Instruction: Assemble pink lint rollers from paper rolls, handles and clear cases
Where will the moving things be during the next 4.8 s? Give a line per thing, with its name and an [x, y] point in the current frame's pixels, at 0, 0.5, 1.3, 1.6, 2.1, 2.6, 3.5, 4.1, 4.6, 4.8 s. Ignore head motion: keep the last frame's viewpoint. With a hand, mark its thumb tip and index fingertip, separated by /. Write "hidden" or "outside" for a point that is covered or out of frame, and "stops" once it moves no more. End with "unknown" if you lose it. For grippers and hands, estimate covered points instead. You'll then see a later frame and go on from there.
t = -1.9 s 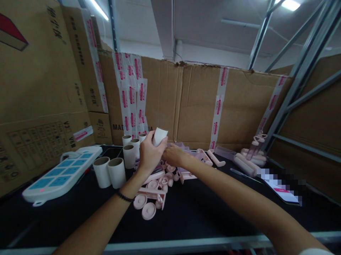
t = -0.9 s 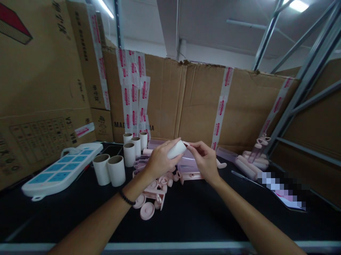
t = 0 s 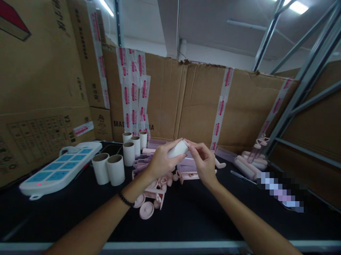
white paper roll: [177, 150] [178, 151] [174, 159] [174, 159] [173, 154] [167, 145] [155, 142] [153, 141] [165, 143] [170, 144]
round pink end cap: [186, 143] [188, 146] [189, 149] [187, 149] [184, 143] [169, 139] [147, 132] [145, 131] hidden hidden
round pink end cap: hidden hidden hidden hidden hidden hidden hidden [169, 157] [182, 151] [185, 151]
left hand: [185, 156]/[185, 140] [187, 157]/[189, 146] [183, 157]/[185, 158] [183, 156]/[185, 158] [182, 149]/[181, 153] [171, 136]/[171, 129] [153, 131]/[148, 132] [151, 130]/[145, 131] unknown
right hand: [191, 149]/[189, 151] [191, 149]/[190, 146] [191, 154]/[187, 142] [189, 155]/[186, 144] [183, 155]/[183, 138] [182, 150]/[180, 136] [170, 167]/[167, 166] [172, 163]/[168, 157] [179, 156]/[183, 138] [181, 157]/[187, 139]

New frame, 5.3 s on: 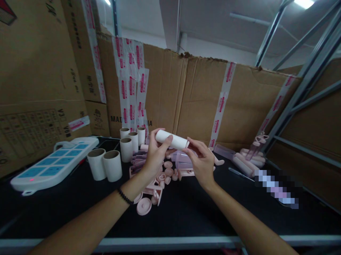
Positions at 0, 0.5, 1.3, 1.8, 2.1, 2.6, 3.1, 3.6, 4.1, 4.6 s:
white paper roll: [172, 140] [173, 140] [175, 149] [175, 150] [160, 141] [156, 139] [148, 133] [129, 126] [153, 138] [170, 148]
round pink end cap: [188, 145] [188, 144] [171, 165] [171, 167] hidden hidden hidden hidden [157, 152] [171, 162]
pink roller frame: [151, 188] [151, 188] [151, 188] [151, 188] [151, 188] [151, 188] [148, 190] [163, 171] [188, 149] [207, 139]
left hand: [173, 137]/[165, 132] [174, 138]/[166, 130] [179, 139]/[174, 133] [178, 140]/[175, 133] [160, 133]/[158, 129] [154, 131]/[153, 127] [146, 125]/[144, 120] [122, 119]/[117, 112] [151, 129]/[150, 127] [170, 138]/[167, 137]
right hand: [185, 149]/[187, 139] [185, 152]/[188, 139] [169, 167]/[192, 130] [170, 167]/[191, 130] [184, 153]/[182, 153] [156, 185]/[157, 183] [142, 191]/[151, 187] [163, 172]/[170, 175] [186, 151]/[182, 152] [201, 139]/[202, 141]

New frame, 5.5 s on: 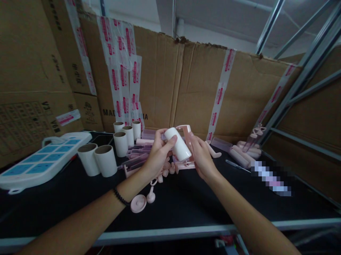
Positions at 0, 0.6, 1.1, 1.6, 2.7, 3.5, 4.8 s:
white paper roll: [178, 145] [180, 147] [176, 153] [175, 155] [176, 155] [183, 154] [186, 157]
pink roller frame: [188, 143] [188, 146] [185, 155] [185, 156] [184, 157] [190, 157] [190, 162]
left hand: [179, 136]/[170, 132] [183, 141]/[175, 135] [181, 144]/[180, 136] [183, 149]/[182, 142] [183, 151]/[183, 140] [189, 156]/[182, 128] [189, 155]/[185, 130]
right hand: [191, 133]/[184, 140] [192, 134]/[187, 143] [191, 135]/[186, 140] [188, 137]/[186, 141] [189, 136]/[187, 141] [197, 140]/[194, 140] [202, 141]/[189, 139]

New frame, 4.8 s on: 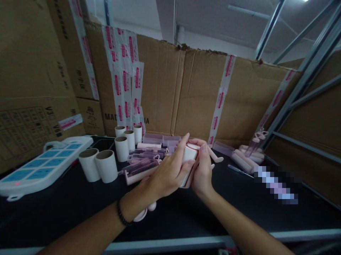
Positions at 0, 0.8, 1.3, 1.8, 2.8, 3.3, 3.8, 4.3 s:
white paper roll: [188, 163] [167, 152] [166, 148] [153, 148] hidden [174, 198] [172, 198] hidden
pink roller frame: [193, 169] [177, 152] [176, 145] [160, 144] hidden [179, 218] [177, 216] hidden
left hand: [192, 161]/[188, 135] [167, 137]/[171, 129] [166, 134]/[166, 129] [153, 130]/[167, 132] unknown
right hand: [204, 147]/[192, 144] [183, 163]/[181, 136] [183, 155]/[178, 141] [184, 151]/[178, 147] [211, 150]/[213, 153] [169, 156]/[166, 152] [146, 166]/[145, 162] [163, 146]/[165, 146]

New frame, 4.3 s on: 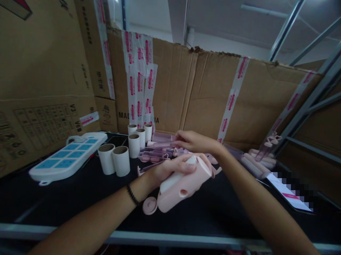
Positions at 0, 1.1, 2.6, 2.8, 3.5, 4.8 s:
white paper roll: hidden [170, 146] [171, 146] [172, 147] [173, 148] [177, 160]
pink roller frame: hidden [179, 145] [182, 146] [182, 146] [183, 146] [183, 155]
clear purple handle: [180, 142] [199, 140] [199, 144] [198, 145] [198, 145] [173, 128]
right hand: [174, 144]/[175, 145] [212, 140]/[208, 136] [209, 140]/[213, 151] [208, 140]/[210, 151] [210, 138]/[217, 151] [197, 141]/[197, 149]

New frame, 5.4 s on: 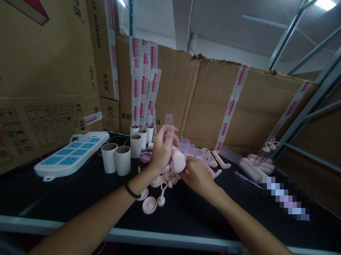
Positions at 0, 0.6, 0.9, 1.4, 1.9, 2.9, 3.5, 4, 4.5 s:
white paper roll: [172, 162] [167, 145] [163, 146] [161, 149] [164, 152] hidden [156, 152] [155, 152] [174, 179]
pink roller frame: [176, 157] [172, 141] [169, 141] [168, 143] [166, 180] [161, 182] [163, 144] [162, 144] [170, 186]
clear purple handle: [169, 128] [193, 148] [191, 150] [192, 151] [193, 154] [191, 155] [189, 149] [190, 148] [184, 151]
pink heart-loop plug: hidden [208, 145] [206, 146] [206, 147] [207, 150] [205, 151] [203, 146] [204, 145] [194, 138]
left hand: [174, 128]/[178, 133] [200, 155]/[200, 147] [197, 154]/[193, 153] [198, 154]/[191, 155] [199, 156]/[193, 161] [200, 155]/[199, 163] [197, 153]/[190, 152] [197, 153]/[190, 151] [191, 148]/[186, 149]
right hand: [181, 168]/[183, 170] [212, 141]/[213, 143] [208, 144]/[212, 148] [208, 147]/[212, 150] [209, 150]/[213, 151] [206, 148]/[210, 152] [203, 142]/[206, 149] [204, 140]/[206, 148] [203, 143]/[199, 144]

